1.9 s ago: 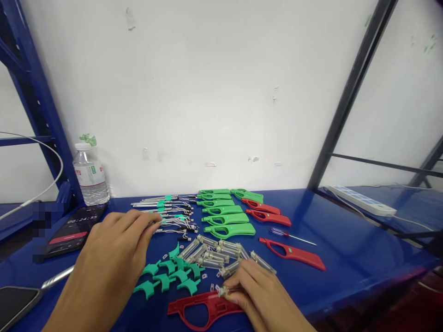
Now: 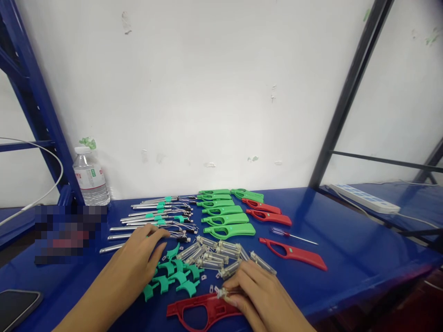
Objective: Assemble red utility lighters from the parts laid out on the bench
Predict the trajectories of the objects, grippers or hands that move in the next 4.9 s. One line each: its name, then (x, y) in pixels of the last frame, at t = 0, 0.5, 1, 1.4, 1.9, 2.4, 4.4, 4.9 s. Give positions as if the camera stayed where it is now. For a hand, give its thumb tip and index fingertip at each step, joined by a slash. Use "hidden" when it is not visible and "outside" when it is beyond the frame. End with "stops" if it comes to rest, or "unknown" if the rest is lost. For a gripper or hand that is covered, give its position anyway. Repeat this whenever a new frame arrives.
clear plastic gas canister: (225, 293) (225, 293) (225, 293) (226, 293) (225, 292) (225, 292) (233, 285) (233, 285)
left hand: (164, 240)/(170, 239) (165, 243)/(163, 252) (135, 240)/(144, 239) (137, 239)/(144, 237) (202, 294)/(213, 289) (206, 288)/(209, 299) (194, 288)/(203, 298) unknown
right hand: (229, 295)/(225, 297) (229, 295)/(225, 297) (230, 294)/(225, 295) (228, 297)/(224, 298) (229, 298)/(224, 297) (230, 297)/(225, 298) (248, 268)/(239, 276) (294, 253)/(292, 246)

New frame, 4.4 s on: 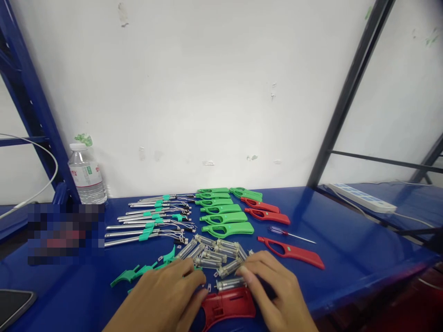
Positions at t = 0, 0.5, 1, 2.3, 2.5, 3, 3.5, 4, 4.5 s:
red lighter shell half with sticker: (291, 252) (291, 252) (265, 272) (216, 319) (215, 319) (215, 317) (215, 318) (304, 232) (307, 234)
right hand: (247, 267)/(237, 275) (292, 252)/(290, 245) (272, 282)/(267, 267) outside/(220, 309) outside/(220, 308) outside/(222, 307) outside/(220, 311) (308, 241)/(308, 232) (310, 237)/(311, 234)

